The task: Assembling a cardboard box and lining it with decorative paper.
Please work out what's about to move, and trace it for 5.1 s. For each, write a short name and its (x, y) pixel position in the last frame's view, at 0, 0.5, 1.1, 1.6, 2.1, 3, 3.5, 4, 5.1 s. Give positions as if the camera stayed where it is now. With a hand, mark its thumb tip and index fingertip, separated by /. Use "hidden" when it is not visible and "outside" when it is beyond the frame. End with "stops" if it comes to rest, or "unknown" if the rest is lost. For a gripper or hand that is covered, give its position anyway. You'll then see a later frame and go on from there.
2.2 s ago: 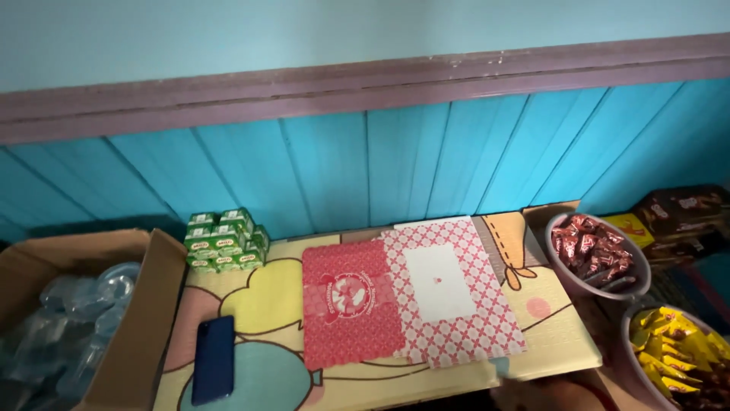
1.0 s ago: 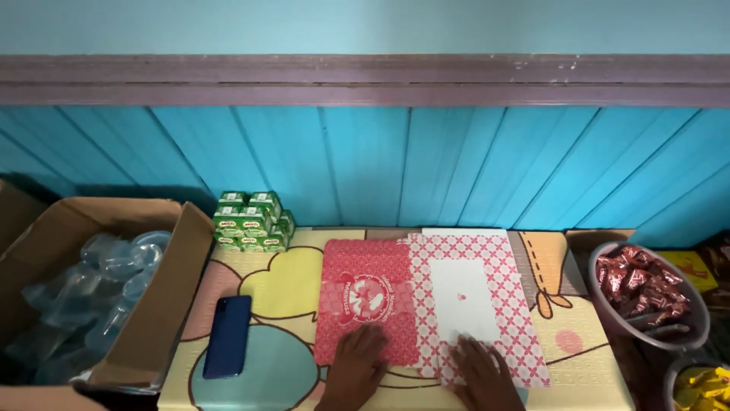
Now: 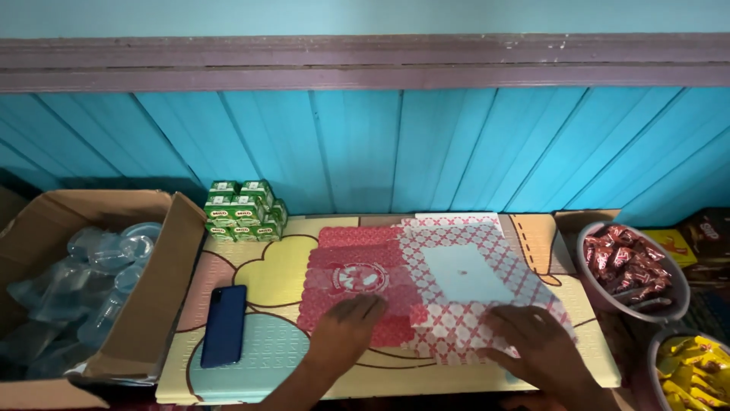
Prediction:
flat cardboard box blank, red-and-white patterned with plain brown back: (420, 289) (427, 290) (402, 271) (400, 284) (402, 275) stops
left hand: (372, 318)/(382, 300) (367, 289)/(379, 272) (338, 236)/(344, 205) (361, 338)/(333, 306) (363, 339)/(328, 305) (363, 338)/(331, 304) (363, 336)/(331, 304) (363, 337)/(330, 304) (354, 339)/(320, 307)
right hand: (489, 354)/(487, 323) (592, 309)/(570, 282) (474, 216)/(475, 187) (442, 337)/(461, 302) (444, 337)/(464, 302) outside/(478, 368) unknown

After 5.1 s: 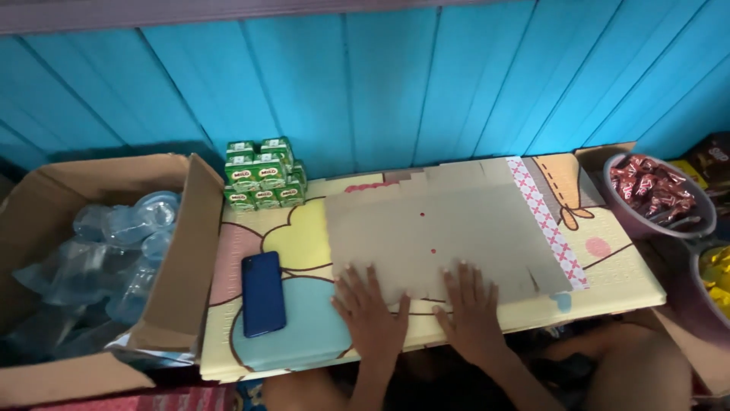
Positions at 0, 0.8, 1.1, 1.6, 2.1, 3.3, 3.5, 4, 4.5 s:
flat cardboard box blank, red-and-white patterned with plain brown back: (438, 233) (438, 233) (438, 233) (438, 233) (438, 233) (438, 233) (438, 233) (438, 233) (428, 253)
left hand: (406, 297)/(368, 267) (409, 302)/(370, 271) (409, 302)/(372, 271) (411, 300)/(375, 270) (419, 298)/(383, 262) (504, 247)/(523, 230) (506, 247)/(520, 231) (529, 268)/(527, 222) (535, 256)/(532, 214)
right hand: (436, 311)/(449, 272) (452, 299)/(450, 273) (504, 265)/(509, 243) (587, 259)/(582, 231) (569, 304)/(553, 265) (567, 269)/(556, 257) (573, 269)/(550, 258) (576, 278)/(561, 261) (559, 293)/(548, 268)

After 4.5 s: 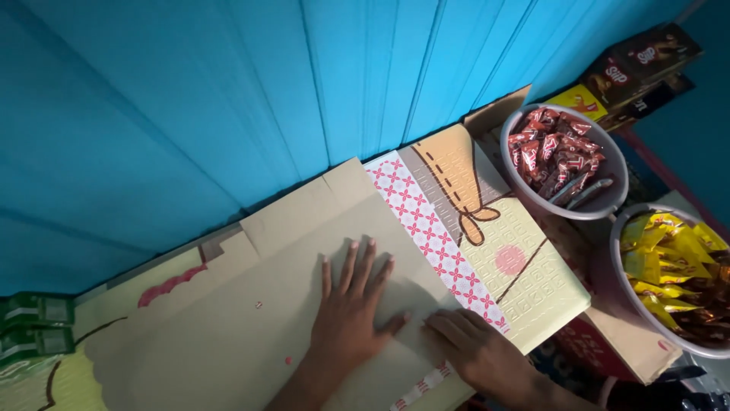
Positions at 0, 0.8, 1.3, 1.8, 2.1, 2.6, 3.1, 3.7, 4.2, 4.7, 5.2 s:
left hand: (407, 317)/(389, 258) (408, 321)/(393, 259) (420, 337)/(393, 260) stops
right hand: (445, 355)/(426, 326) (453, 347)/(436, 326) (460, 334)/(444, 311) (461, 328)/(445, 306) (459, 333)/(441, 310) (449, 340)/(431, 319) (458, 344)/(432, 321) (460, 330)/(445, 311) (479, 326)/(454, 304) (469, 330)/(448, 309) (453, 341)/(437, 320)

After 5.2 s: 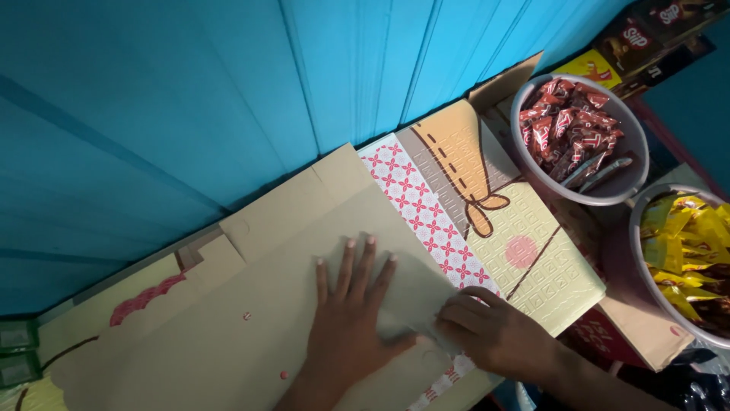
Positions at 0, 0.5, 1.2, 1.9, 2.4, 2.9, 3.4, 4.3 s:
left hand: (421, 339)/(392, 260) (419, 340)/(392, 261) (421, 340)/(392, 260) (424, 339)/(393, 261) (420, 338)/(393, 261) (447, 326)/(416, 255) (456, 282)/(418, 213) (453, 284)/(414, 219)
right hand: (456, 341)/(438, 320) (449, 346)/(428, 323) (459, 332)/(444, 314) (488, 340)/(459, 306) (488, 346)/(458, 308) (473, 405)/(479, 339) (474, 391)/(478, 345) (476, 405)/(474, 337)

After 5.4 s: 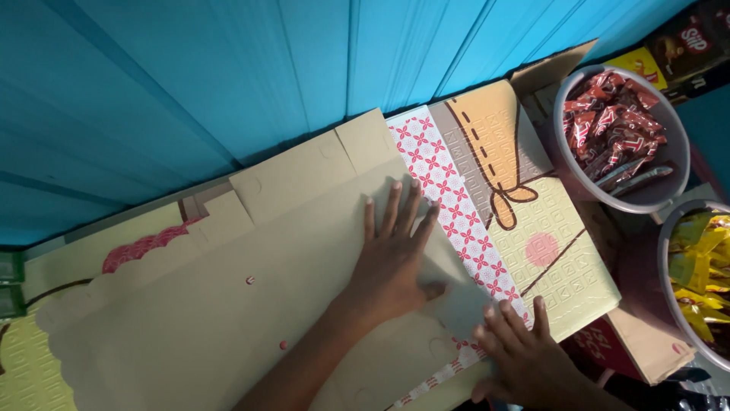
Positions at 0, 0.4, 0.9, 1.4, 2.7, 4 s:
left hand: (442, 287)/(435, 207) (436, 293)/(435, 208) (433, 295)/(436, 208) (431, 298)/(439, 210) stops
right hand: (472, 397)/(480, 329) (468, 395)/(483, 326) (469, 394)/(481, 317) (464, 386)/(469, 297) (472, 347)/(452, 319) (482, 329)/(466, 307)

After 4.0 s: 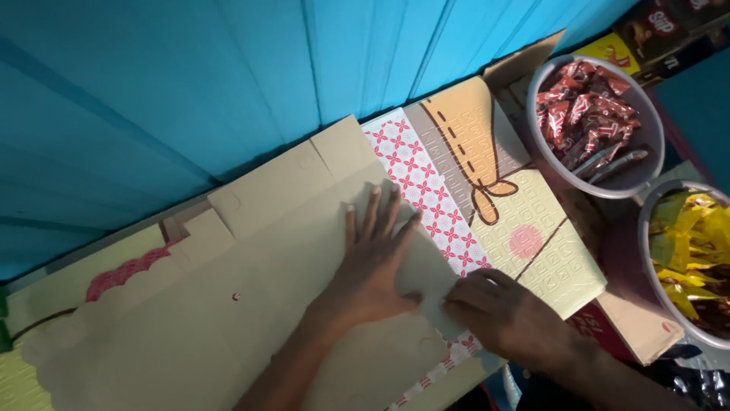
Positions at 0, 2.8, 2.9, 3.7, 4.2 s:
flat cardboard box blank, red-and-white patterned with plain brown back: (269, 317) outside outside outside (470, 256)
right hand: (464, 324)/(446, 304) (405, 349)/(389, 314) (461, 364)/(442, 322) unknown

